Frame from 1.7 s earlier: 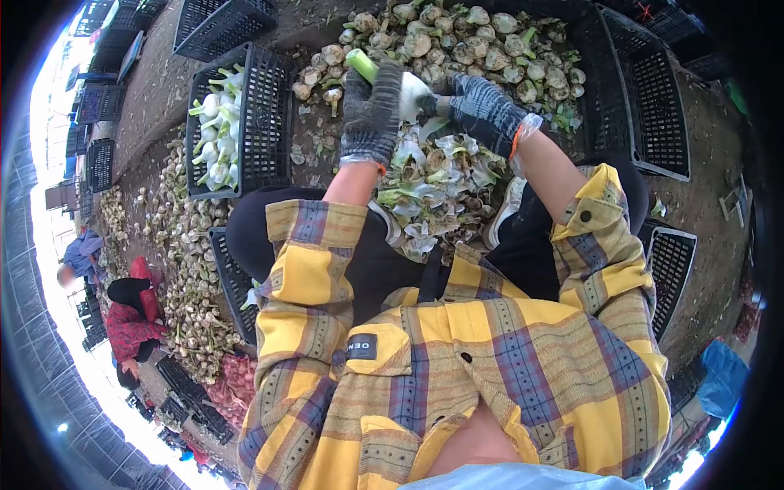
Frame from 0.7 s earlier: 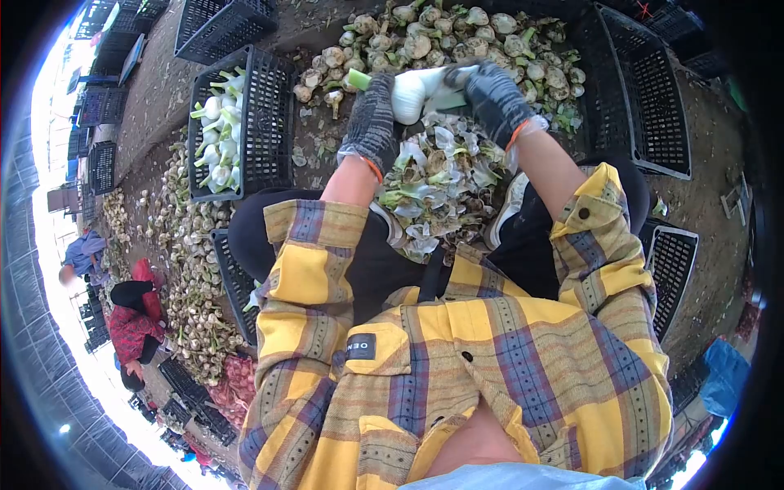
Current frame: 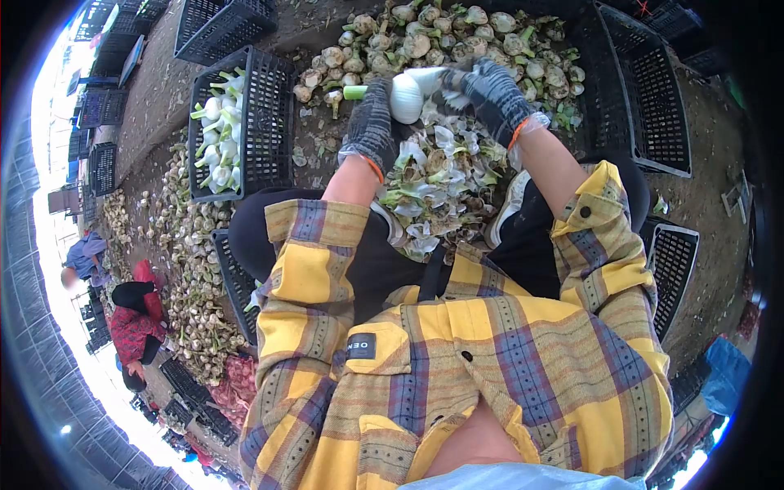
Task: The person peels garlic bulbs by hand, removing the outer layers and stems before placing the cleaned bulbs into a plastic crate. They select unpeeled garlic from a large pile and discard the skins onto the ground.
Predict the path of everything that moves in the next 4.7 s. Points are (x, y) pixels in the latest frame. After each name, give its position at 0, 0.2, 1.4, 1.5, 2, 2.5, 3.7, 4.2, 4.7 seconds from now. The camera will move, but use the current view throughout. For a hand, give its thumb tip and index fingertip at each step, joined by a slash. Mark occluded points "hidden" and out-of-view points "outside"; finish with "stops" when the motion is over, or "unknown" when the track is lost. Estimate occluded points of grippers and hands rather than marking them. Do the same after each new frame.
garlic bulb with green stem: (404, 98) (392, 93) (372, 98) (379, 100) (351, 106) hidden hidden hidden hidden
garlic bulb with green stem: hidden hidden hidden hidden hidden hidden (372, 63) (373, 98) (375, 98)
left hand: (380, 76)/(396, 83) (366, 72)/(386, 70) (349, 74)/(387, 76) (368, 82)/(389, 78) (308, 104)/(338, 88) (206, 124)/(234, 99) (340, 83)/(364, 84) (363, 105)/(354, 84) (361, 100)/(354, 82)
right hand: (441, 78)/(448, 76) (459, 67)/(461, 62) (410, 124)/(422, 105) (409, 103)/(411, 76) (405, 172)/(411, 156) (423, 148)/(437, 143) (368, 81)/(383, 53) (368, 84)/(387, 102) (378, 89)/(389, 104)

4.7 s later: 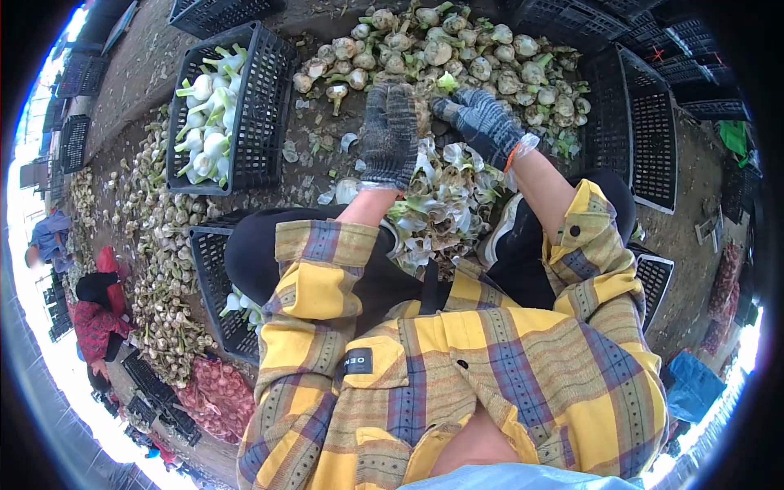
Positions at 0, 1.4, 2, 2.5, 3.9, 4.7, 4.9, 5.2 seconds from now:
left hand: (408, 109)/(402, 87) (397, 88)/(422, 98) (404, 94)/(409, 97) (387, 80)/(406, 86) (399, 98)/(396, 81) (403, 89)/(406, 97) (397, 89)/(401, 94) (399, 90)/(403, 100)
right hand: (432, 103)/(434, 119) (448, 102)/(452, 103) (448, 105)/(448, 98) (466, 90)/(452, 90) (431, 121)/(440, 101) (460, 94)/(461, 86) (453, 93)/(442, 104) (442, 117)/(442, 109)

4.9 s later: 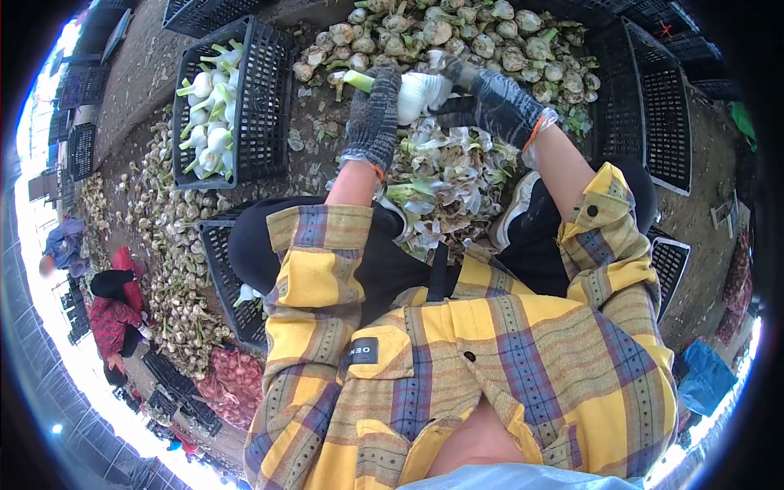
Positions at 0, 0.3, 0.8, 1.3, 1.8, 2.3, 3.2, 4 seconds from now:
garlic bulb with green stem: (410, 98) (412, 98) (402, 95) (399, 108) (381, 100) (350, 97) hidden hidden
unpeeled garlic bulb: (437, 31) (437, 31) (437, 31) (437, 31) (437, 31) (437, 31) hidden (401, 39)
left hand: (389, 70)/(395, 74) (391, 71)/(397, 81) (378, 67)/(399, 67) (369, 72)/(397, 75) (347, 69)/(374, 73) (309, 82)/(339, 74) (343, 65)/(371, 66) (349, 69)/(365, 67)
right hand: (445, 70)/(437, 82) (437, 95)/(438, 87) (469, 70)/(460, 60) (432, 114)/(414, 71) (433, 167)/(431, 149) (411, 169)/(405, 157) (437, 44)/(432, 21) (396, 50)/(407, 19)

